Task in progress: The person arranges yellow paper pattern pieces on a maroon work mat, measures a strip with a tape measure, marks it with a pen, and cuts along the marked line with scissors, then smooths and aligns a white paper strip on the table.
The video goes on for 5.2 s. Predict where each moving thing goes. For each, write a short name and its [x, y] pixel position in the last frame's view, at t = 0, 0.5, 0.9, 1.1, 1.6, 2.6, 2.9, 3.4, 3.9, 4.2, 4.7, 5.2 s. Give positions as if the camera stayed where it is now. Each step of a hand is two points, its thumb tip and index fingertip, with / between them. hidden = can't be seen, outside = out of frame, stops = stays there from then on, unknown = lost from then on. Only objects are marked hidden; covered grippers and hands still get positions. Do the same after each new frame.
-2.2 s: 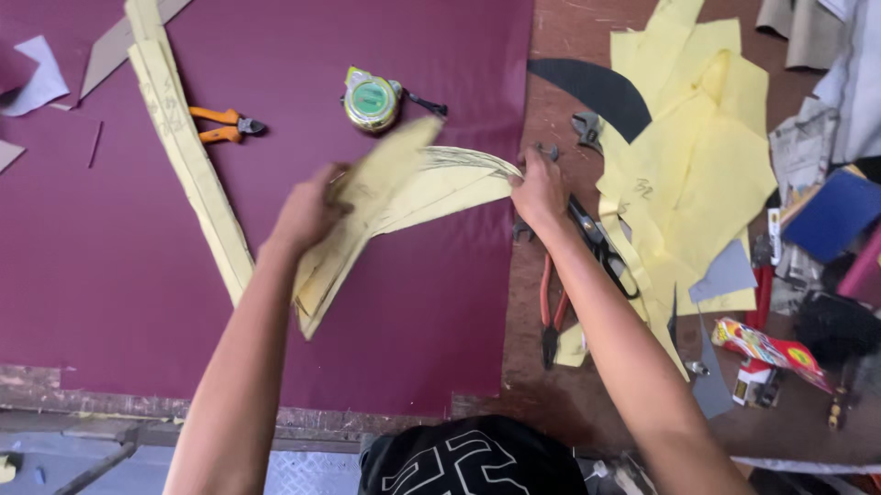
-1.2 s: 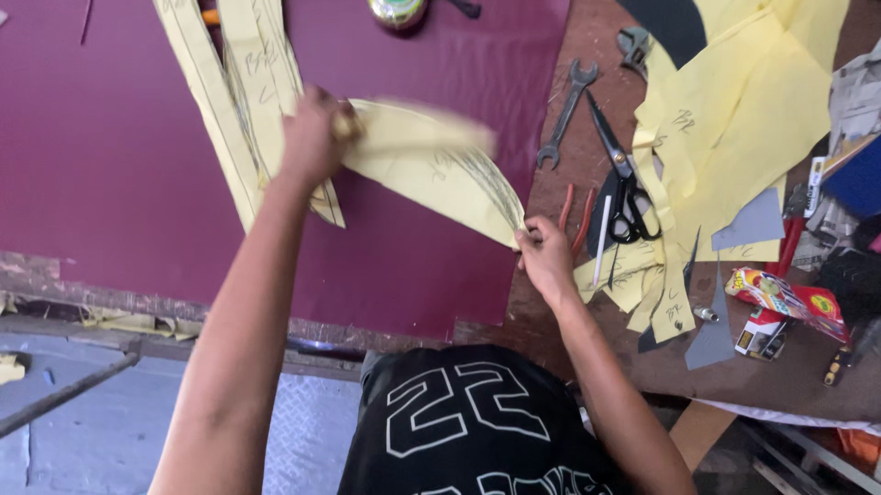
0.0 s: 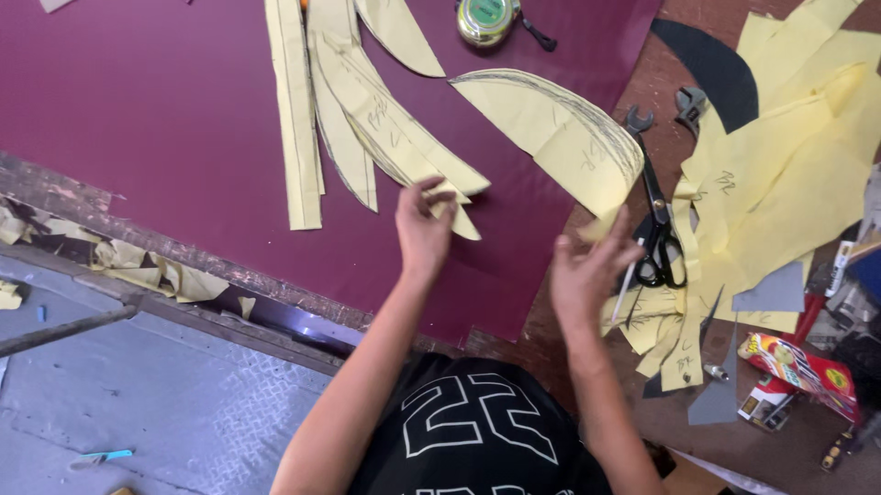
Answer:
narrow pointed yellow paper strip: [461, 224] [464, 221] [457, 236] [459, 263] [507, 272] [636, 246] stops
slim blade-shaped yellow paper pattern: [392, 121] [404, 141] [404, 141] [422, 175] [434, 129] [497, 230] stops
half-moon yellow paper pattern: [385, 148] [403, 171] [403, 171] [416, 201] [455, 158] [418, 278] [380, 322] [354, 284] [350, 284] [352, 284] stops
left hand: [451, 204]/[438, 180] [470, 237]/[468, 226] [429, 224]/[406, 209] [440, 221]/[398, 202] [447, 154]/[413, 138] [392, 294]/[395, 276] [360, 313]/[371, 280] [276, 238]/[268, 216] [359, 304]/[319, 270] [366, 304]/[321, 269] [366, 306]/[325, 267] [381, 295]/[340, 252]
right hand: [563, 244]/[628, 213] [498, 245]/[524, 212] [478, 263]/[479, 259] [492, 305]/[489, 304] [578, 364]/[576, 364] [519, 275]/[535, 225] [414, 304]/[416, 284] [411, 303]/[418, 296] [418, 314]/[406, 273] [424, 319]/[403, 281] [428, 324]/[394, 284] [433, 337]/[403, 275]

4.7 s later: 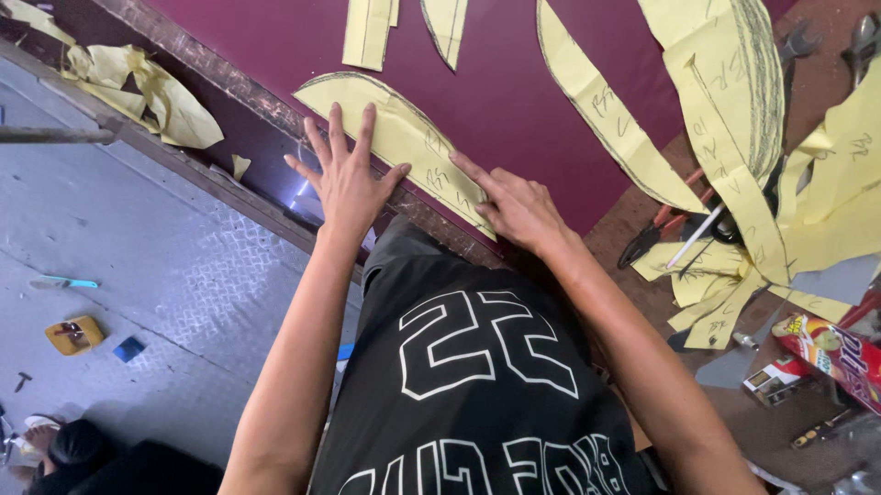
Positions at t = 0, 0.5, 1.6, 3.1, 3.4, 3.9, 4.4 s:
long curved yellow paper pattern: [445, 25] [445, 25] [445, 25] outside outside outside outside
slim blade-shaped yellow paper pattern: [610, 113] [610, 113] [599, 100] [743, 66] stops
half-moon yellow paper pattern: [403, 140] [404, 143] [416, 150] outside outside stops
left hand: [407, 173]/[370, 110] [432, 162]/[393, 96] [432, 134]/[443, 121] outside outside outside outside
right hand: [478, 210]/[455, 151] [477, 227]/[464, 145] [609, 151]/[653, 106] [577, 101]/[595, 79] [569, 108]/[586, 86] [566, 111]/[583, 90] [570, 115]/[587, 92]

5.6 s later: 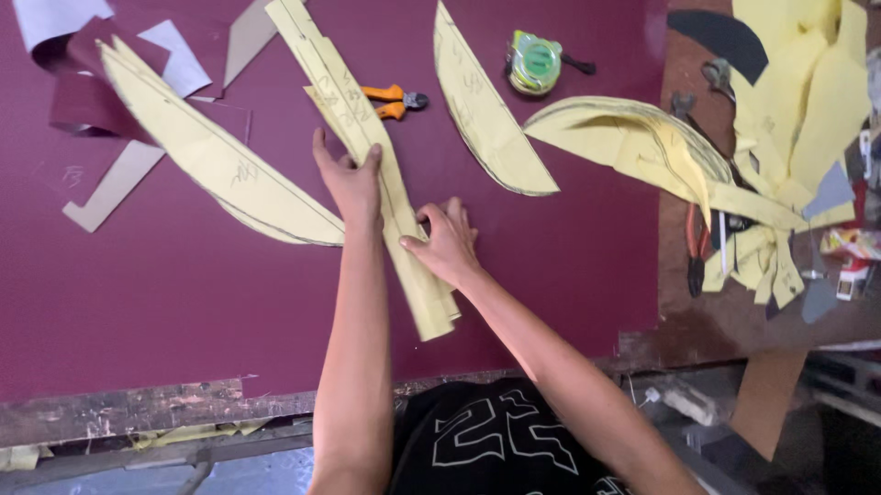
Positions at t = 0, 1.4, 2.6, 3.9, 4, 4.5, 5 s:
long straight yellow paper strip: [390, 199] [415, 176] [448, 347] stops
yellow paper strip with angled end: [351, 124] hidden [430, 199] stops
lined yellow paper strip: [330, 76] [572, 209] stops
left hand: [377, 146]/[316, 124] [351, 99]/[288, 59] [300, 369]/[258, 363] [371, 361]/[318, 352] [368, 362]/[309, 357] [371, 363]/[311, 355] [422, 359]/[410, 336]
right hand: [400, 242]/[424, 213] [493, 270]/[516, 229] [586, 327]/[580, 314] [584, 338]/[601, 321] [587, 337]/[601, 321] [606, 325]/[615, 312] [593, 339]/[601, 317]

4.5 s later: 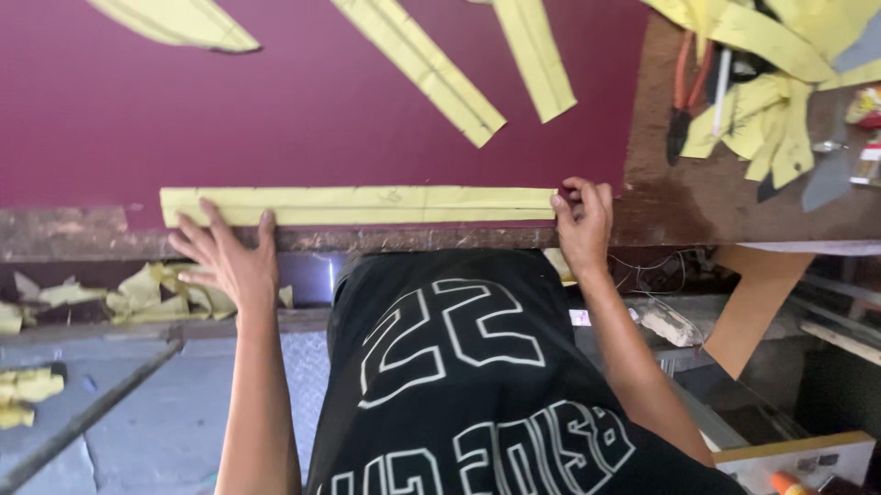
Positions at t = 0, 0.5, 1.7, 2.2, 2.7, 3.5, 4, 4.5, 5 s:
long straight yellow paper strip: [361, 205] [362, 206] [317, 91] [538, 163] stops
green and yellow tape measure: outside outside outside outside outside [495, 295] [505, 294] [564, 295] [598, 281]
white pen: [721, 92] [721, 92] [721, 92] [721, 92] [721, 92] [721, 92] [719, 67] [772, 106] [684, 169]
left hand: [273, 216]/[202, 199] [329, 214]/[316, 187] [340, 146]/[354, 127] [323, 236]/[320, 208] [456, 250]/[443, 232] [483, 291]/[458, 257] [497, 276]/[483, 258] [585, 287]/[547, 278] [617, 282]/[586, 248]
right hand: [554, 198]/[566, 183] [532, 209]/[544, 182] outside outside outside [539, 229]/[534, 218] [710, 94]/[725, 86] [758, 129]/[742, 133] [671, 175]/[644, 190]

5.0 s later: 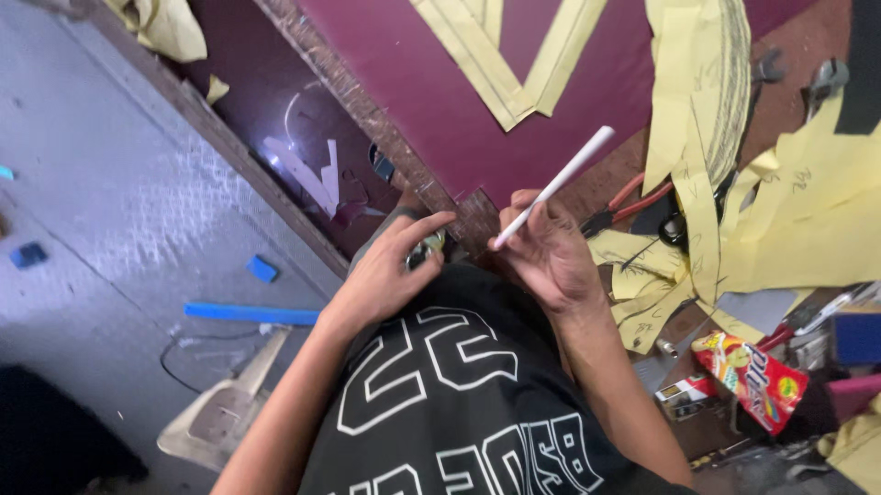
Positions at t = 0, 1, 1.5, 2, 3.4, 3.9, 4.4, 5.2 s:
green and yellow tape measure: [427, 247] [433, 211] [429, 224] [438, 245] [419, 223] [417, 219] stops
white pen: [552, 187] [494, 240] [499, 227] [481, 229] [508, 161] [501, 165] [531, 166] [512, 184]
left hand: [438, 262]/[446, 220] [469, 233]/[468, 224] [461, 243]/[444, 177] [465, 271]/[440, 210] [433, 210]/[427, 209] [433, 208]/[424, 209] [429, 207]/[420, 205] [425, 205]/[416, 203]
right hand: [546, 209]/[520, 203] [520, 224]/[514, 192] [497, 219]/[491, 194] [450, 247]/[461, 238] [486, 167]/[488, 155] [484, 170]/[489, 155] [535, 166]/[527, 158] [500, 181]/[494, 168]

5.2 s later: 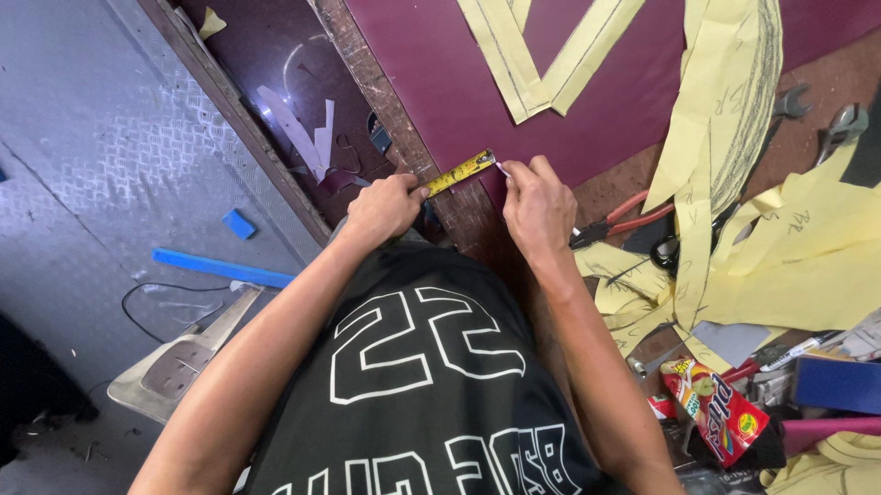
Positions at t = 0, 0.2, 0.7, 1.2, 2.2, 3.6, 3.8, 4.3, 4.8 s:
green and yellow tape measure: [409, 199] [408, 199] [410, 194] [396, 192] [322, 60] outside outside outside outside
white pen: [523, 186] [524, 185] [534, 181] [560, 189] [442, 99] [496, 179] [498, 181] [509, 188] [511, 193]
left hand: [426, 189]/[416, 185] [425, 189]/[416, 187] [426, 184]/[417, 181] [418, 180]/[412, 179] [341, 68]/[345, 70] outside outside outside outside
right hand: [508, 178]/[505, 163] [509, 176]/[504, 163] [510, 167]/[502, 155] [541, 185]/[554, 167] [404, 87]/[413, 79] [524, 152]/[540, 173] [529, 154]/[545, 174] [536, 154]/[550, 164] [539, 161]/[551, 171]

